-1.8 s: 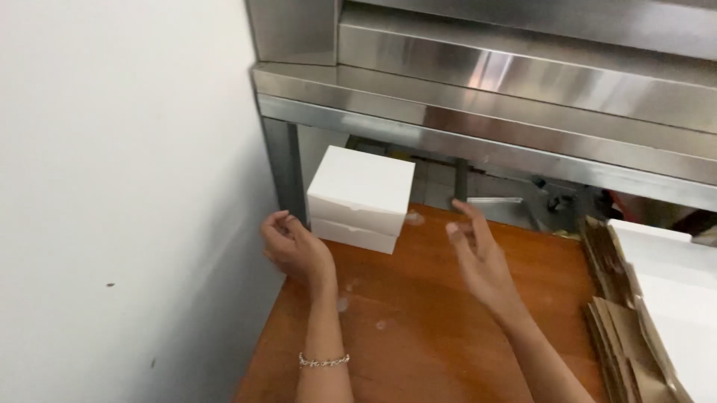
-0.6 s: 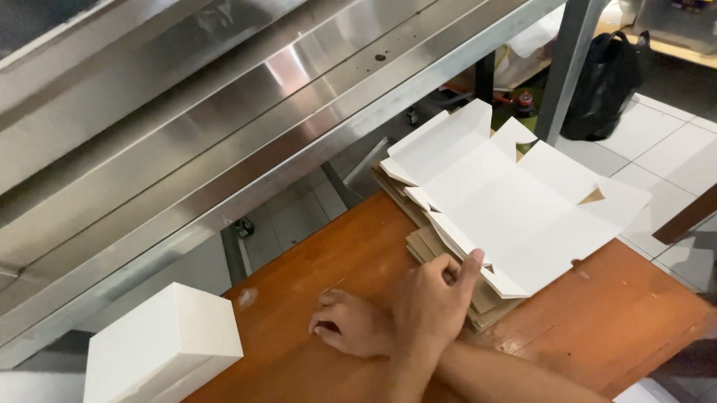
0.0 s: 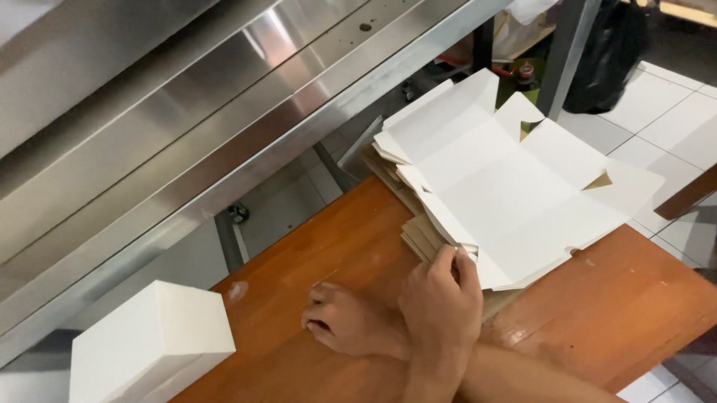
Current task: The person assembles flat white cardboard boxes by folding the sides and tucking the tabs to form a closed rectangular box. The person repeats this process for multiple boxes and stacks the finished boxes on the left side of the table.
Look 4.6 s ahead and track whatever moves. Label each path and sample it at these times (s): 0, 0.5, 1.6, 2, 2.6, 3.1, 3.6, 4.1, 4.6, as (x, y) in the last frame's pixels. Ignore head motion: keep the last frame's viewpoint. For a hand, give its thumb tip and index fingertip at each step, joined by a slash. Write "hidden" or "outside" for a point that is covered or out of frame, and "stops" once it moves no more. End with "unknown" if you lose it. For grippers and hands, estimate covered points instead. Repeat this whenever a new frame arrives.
white cardboard folding box: (515, 190) (520, 196) (337, 310) (339, 307) (347, 306) (348, 307) (352, 307) (334, 297) (327, 295)
left hand: (460, 254)/(459, 283) (429, 261)/(437, 281) outside (229, 394)/(238, 391) (412, 345)/(417, 338) (391, 354)/(381, 356) (372, 370)/(373, 349) (337, 342)/(326, 312) (331, 338)/(333, 318)
right hand: (325, 307)/(317, 308) (378, 253)/(367, 253) (329, 229)/(323, 251) (327, 247)/(339, 237) (337, 226)/(333, 243) (343, 247)/(343, 245) (346, 245)/(349, 220) (321, 263)/(329, 272) (319, 272)/(324, 286)

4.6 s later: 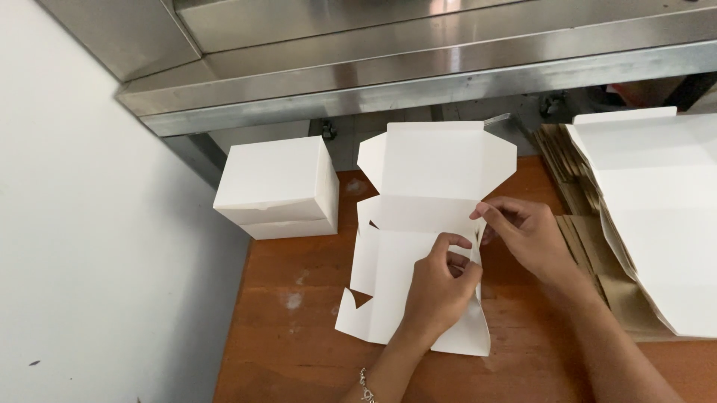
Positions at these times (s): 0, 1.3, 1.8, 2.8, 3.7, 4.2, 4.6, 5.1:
white cardboard folding box: (426, 237) (430, 234) (432, 232) (435, 227) (441, 220) (428, 218) (432, 218) (435, 219)
left hand: (472, 266)/(473, 253) (479, 264)/(481, 254) (477, 265)/(481, 257) (480, 257)/(480, 250) (490, 245)/(479, 276) (471, 240)/(451, 273) (465, 258)/(446, 274) (469, 255)/(468, 277)
right hand: (480, 207)/(472, 223) (493, 213)/(480, 212) (505, 212)/(488, 211) (491, 204)/(482, 215) (509, 216)/(490, 211) (489, 224)/(477, 221) (511, 230)/(488, 233) (497, 238)/(478, 241)

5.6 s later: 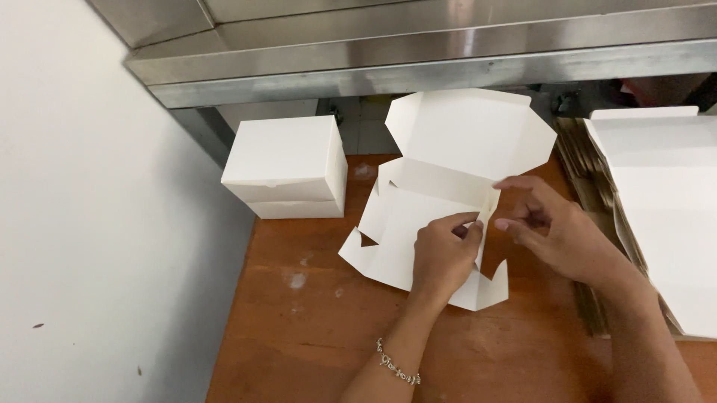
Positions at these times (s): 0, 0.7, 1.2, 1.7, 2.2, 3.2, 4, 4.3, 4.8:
left hand: (477, 224)/(484, 220) (477, 241)/(467, 261) (486, 245)/(488, 270) (488, 251)/(482, 282) (486, 252)/(482, 281) (488, 250)/(486, 266) (501, 262)/(505, 252) (506, 259)/(504, 251) (514, 252)/(499, 245)
right hand: (500, 227)/(495, 190) (512, 269)/(528, 299) (505, 249)/(518, 278) (501, 250)/(531, 259) (493, 227)/(513, 268) (494, 241)/(508, 277) (500, 228)/(505, 254) (504, 207)/(515, 245) (501, 209)/(522, 247)

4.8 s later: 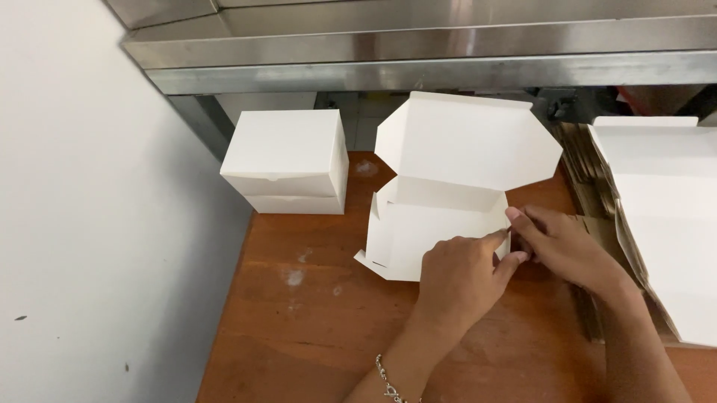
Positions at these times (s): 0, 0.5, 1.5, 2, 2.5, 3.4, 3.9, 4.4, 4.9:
white cardboard folding box: (448, 207) (446, 201) (444, 207) (449, 202) (450, 198) (455, 199) (460, 189) stops
left hand: (521, 254)/(506, 246) (522, 233)/(509, 220) (357, 231)/(389, 229) (363, 210)/(382, 218) (361, 210)/(379, 214) (421, 240)/(440, 234) (433, 239)/(433, 240) (431, 240)/(430, 238) (433, 243)/(439, 235)
right hand: (508, 210)/(528, 249) (526, 226)/(527, 243) (407, 307)/(385, 286) (420, 299)/(439, 299) (443, 300)/(449, 298) (449, 290)/(452, 287) (468, 267)/(471, 260) (470, 262)/(473, 257) (452, 264)/(448, 247)

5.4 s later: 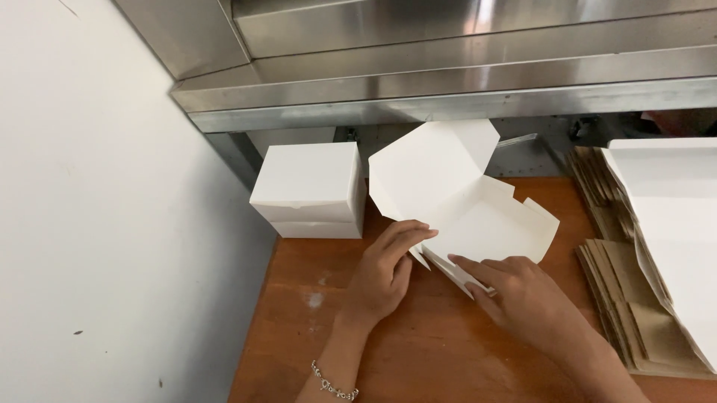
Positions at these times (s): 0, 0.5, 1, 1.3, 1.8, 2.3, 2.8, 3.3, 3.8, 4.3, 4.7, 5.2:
white cardboard folding box: (462, 210) (461, 211) (459, 211) (460, 211) (464, 212) (470, 217) (474, 218) (480, 227) (482, 228) (485, 238) (490, 227) (486, 208)
left hand: (401, 255)/(434, 233) (416, 250)/(424, 246) (417, 246)/(424, 245) (424, 249)/(427, 243) (426, 255)/(437, 249) (421, 250)/(437, 248) (426, 255)/(439, 249) (433, 247)/(425, 217) (427, 247)/(422, 220) (420, 239)/(398, 205) (575, 345)/(534, 290) (509, 280)/(504, 279)
right hand: (471, 285)/(451, 257) (469, 286)/(463, 281) (465, 286)/(458, 279) (464, 288)/(456, 276) (460, 288)/(458, 282) (455, 285)/(457, 290) (453, 284)/(455, 288) (449, 281)/(444, 266) (577, 202)/(610, 162) (562, 210)/(560, 200) (567, 208)/(583, 168) (575, 208)/(586, 168)

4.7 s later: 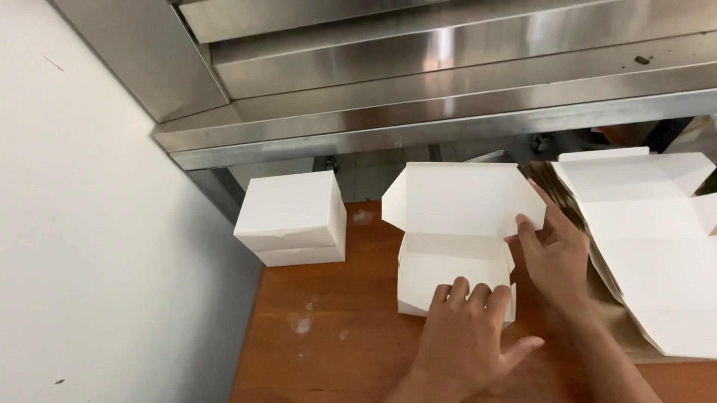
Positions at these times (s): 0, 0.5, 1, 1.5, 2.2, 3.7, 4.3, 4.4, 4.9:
white cardboard folding box: (457, 241) (452, 223) (434, 220) (426, 233) (421, 243) (425, 243) (427, 245) (427, 246) (434, 242)
left hand: (540, 342)/(500, 295) (479, 288)/(475, 287) (455, 286)/(458, 281) (443, 290)/(449, 289) (436, 295)/(425, 306) (424, 288)/(408, 276) (377, 238)/(373, 220) (377, 240)/(371, 219) (379, 239)/(382, 226)
right hand: (522, 218)/(530, 182) (525, 218)/(532, 182) (501, 239)/(504, 201) (465, 265)/(474, 205) (459, 277)/(449, 246) (467, 270)/(442, 253) (473, 266)/(449, 254) (479, 266)/(449, 255) (498, 246)/(463, 237)

